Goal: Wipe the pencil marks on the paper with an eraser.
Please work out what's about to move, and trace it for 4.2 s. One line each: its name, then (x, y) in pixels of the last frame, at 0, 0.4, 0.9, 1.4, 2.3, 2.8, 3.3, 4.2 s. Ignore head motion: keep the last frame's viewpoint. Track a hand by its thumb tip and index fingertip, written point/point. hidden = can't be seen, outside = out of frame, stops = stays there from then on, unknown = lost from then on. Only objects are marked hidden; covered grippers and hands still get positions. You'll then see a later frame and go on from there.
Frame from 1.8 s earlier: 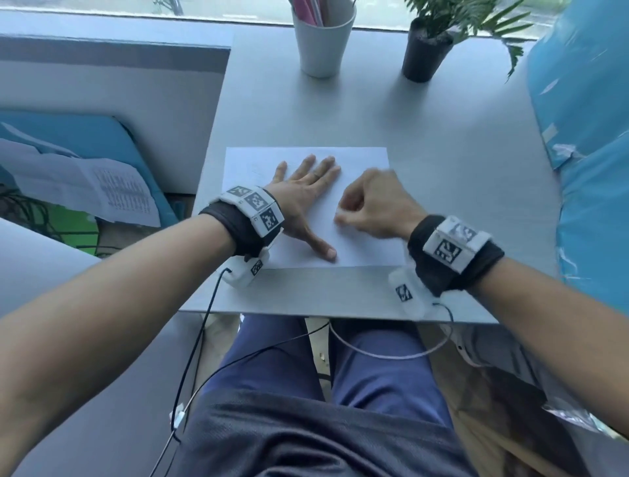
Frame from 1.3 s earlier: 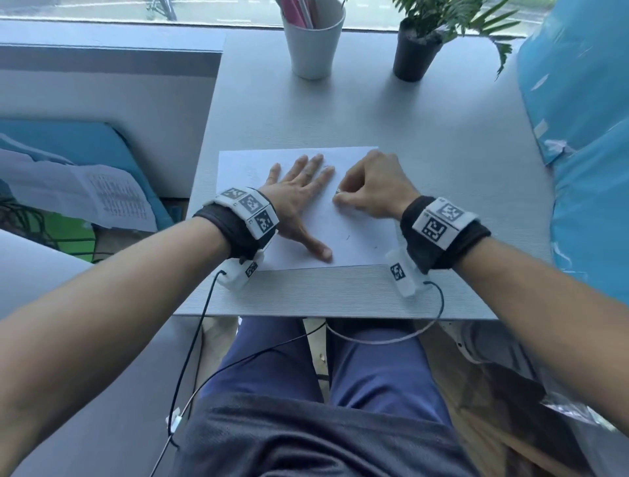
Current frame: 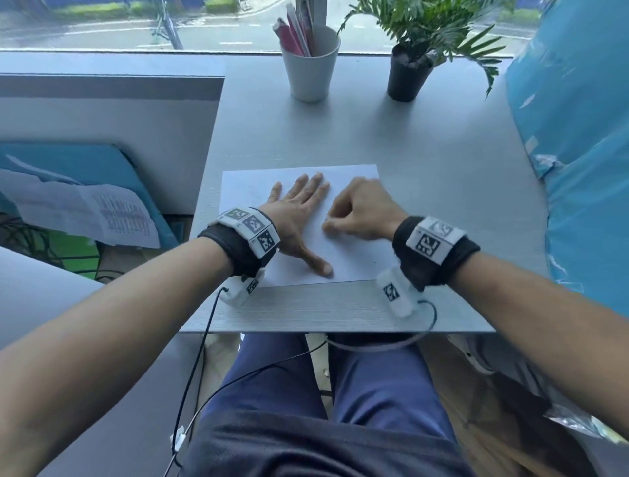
small white eraser: (326, 227) (330, 207) (331, 200) (330, 210) (327, 227) (364, 202) (364, 202) (377, 222)
left hand: (330, 274)/(325, 182) (332, 274)/(326, 181) (330, 274)/(326, 182) (333, 274)/(322, 180) (333, 274)/(321, 180) (320, 219)/(297, 166) (334, 268)/(328, 208) (340, 239)/(311, 183)
right hand: (329, 225)/(336, 228) (330, 212)/(337, 216) (329, 205)/(335, 207) (322, 216)/(329, 220) (329, 224)/(333, 222) (361, 208)/(369, 205) (362, 206)/(365, 198) (372, 218)/(379, 218)

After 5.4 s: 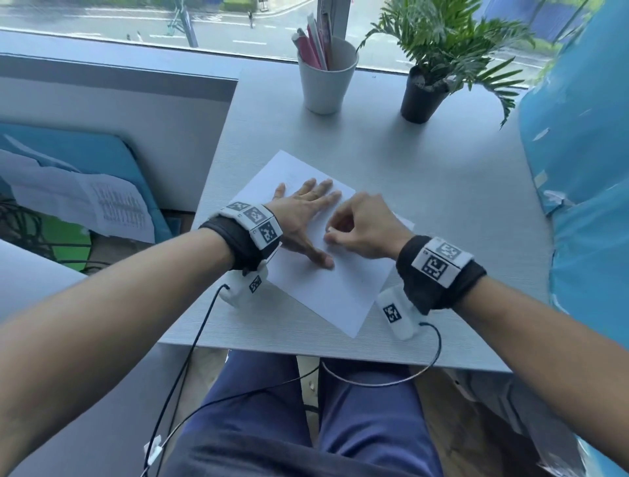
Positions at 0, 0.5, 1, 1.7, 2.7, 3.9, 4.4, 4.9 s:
white sheet of paper: (316, 236) (316, 236) (317, 237) (317, 237) (324, 225) (327, 218) stops
small white eraser: (327, 239) (349, 204) hidden hidden (369, 255) (368, 225) (375, 214) hidden
left hand: (332, 266)/(338, 189) (333, 266)/(339, 188) (333, 269)/(337, 190) (333, 268)/(337, 189) (303, 237)/(319, 159) (347, 288)/(362, 213) (348, 284)/(361, 211) (349, 286)/(358, 209)
right hand: (331, 236)/(334, 237) (347, 205)/(351, 205) (330, 233)/(333, 233) (337, 212)/(342, 214) (367, 253)/(372, 252) (369, 228)/(373, 233) (370, 218)/(375, 219) (361, 230)/(366, 235)

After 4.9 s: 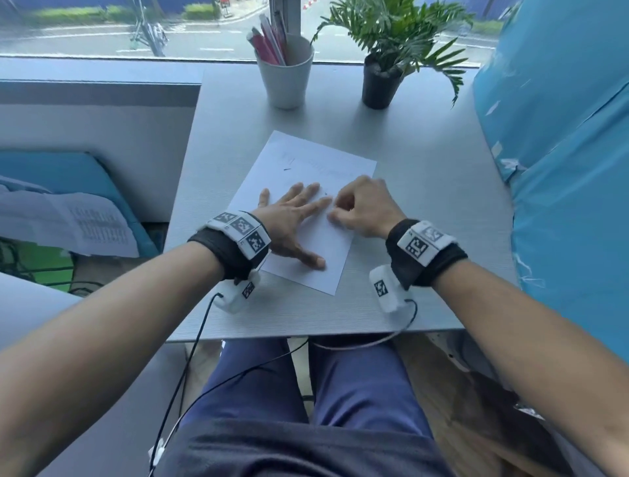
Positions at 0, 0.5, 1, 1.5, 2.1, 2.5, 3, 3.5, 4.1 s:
left hand: (326, 267)/(328, 194) (327, 267)/(327, 193) (329, 269)/(327, 191) (358, 289)/(368, 228) (367, 294)/(381, 248) (313, 223)/(295, 176) (294, 201)/(269, 157) (270, 243)/(256, 192) (296, 238)/(283, 185)
right hand: (332, 213)/(337, 217) (324, 230)/(329, 230) (326, 214)/(330, 216) (343, 190)/(345, 189) stops

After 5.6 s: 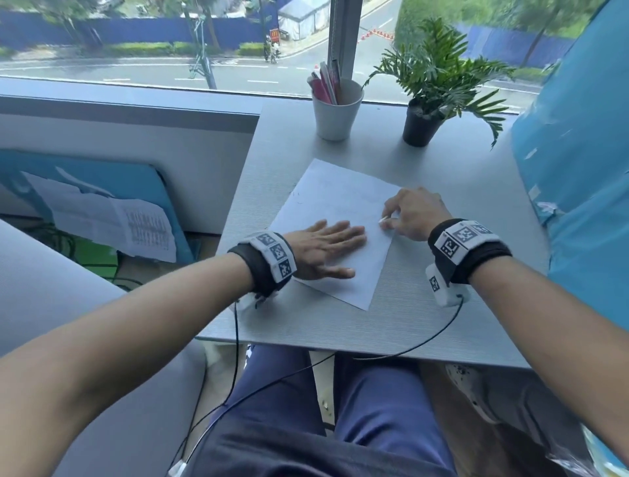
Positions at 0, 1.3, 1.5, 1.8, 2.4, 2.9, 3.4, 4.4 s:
white sheet of paper: (332, 229) (348, 242) (347, 240) (347, 241) (348, 247) (340, 241) stops
small white eraser: (383, 220) hidden hidden hidden (385, 224) (368, 220) (356, 232) (361, 220)
left hand: (352, 271)/(362, 234) (348, 250)/(348, 190) (351, 250)/(350, 188) (350, 250)/(351, 188) (333, 247)/(345, 180) (344, 277)/(347, 206) (343, 281)/(351, 208) (340, 283)/(352, 209)
right hand: (381, 220)/(383, 219) (346, 209)/(350, 215) (342, 212)/(348, 218) (340, 214)/(345, 217) (384, 226)/(389, 226) (366, 226)/(370, 223) (356, 236)/(359, 236) (358, 223)/(364, 223)

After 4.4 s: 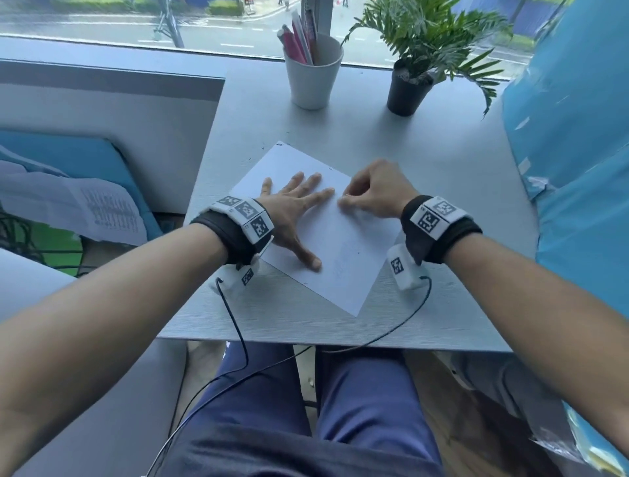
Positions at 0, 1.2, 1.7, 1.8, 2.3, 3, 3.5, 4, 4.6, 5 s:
small white eraser: (342, 200) (321, 220) (325, 207) (319, 219) (308, 230) (321, 209) (314, 222) (311, 239) (325, 219) (313, 243)
right hand: (339, 204)/(345, 203) (325, 223)/(329, 223) (326, 211)/(330, 212) (320, 221)/(325, 220) (312, 229)/(318, 231) (320, 215)/(325, 217) (314, 227)/(319, 226) (314, 240)/(314, 236) (321, 226)/(325, 223) (316, 245)/(317, 242)

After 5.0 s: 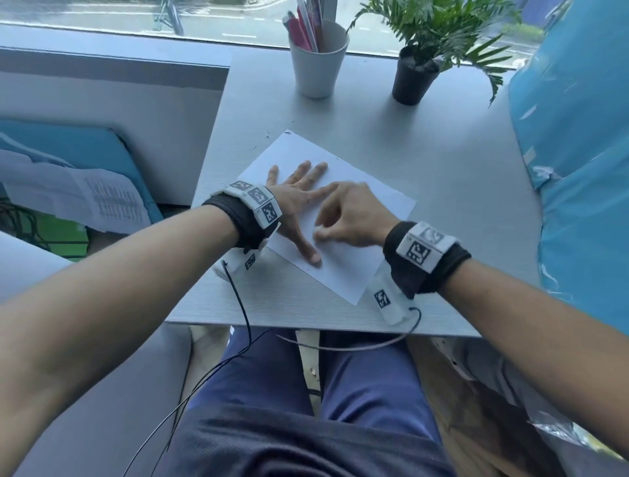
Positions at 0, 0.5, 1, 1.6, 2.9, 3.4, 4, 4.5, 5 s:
white sheet of paper: (320, 211) (320, 211) (321, 211) (321, 213) (318, 215) (311, 206) (302, 192) stops
small white eraser: (317, 231) (328, 213) (333, 209) (370, 210) (323, 234) (352, 213) (316, 210) (305, 235) hidden
left hand: (318, 267)/(339, 181) (316, 268)/(339, 180) (316, 269)/(339, 180) (323, 246)/(326, 171) (318, 265)/(320, 185) (320, 263)/(325, 196) (306, 237)/(312, 186) (298, 246)/(312, 187) (304, 248)/(314, 187)
right hand: (320, 233)/(321, 230) (326, 221)/(329, 217) (330, 216)/(333, 211) (365, 216)/(372, 214) (324, 231)/(328, 230) (353, 213)/(355, 212) (317, 211)/(319, 211) (306, 231)/(310, 232) (308, 237)/(311, 238)

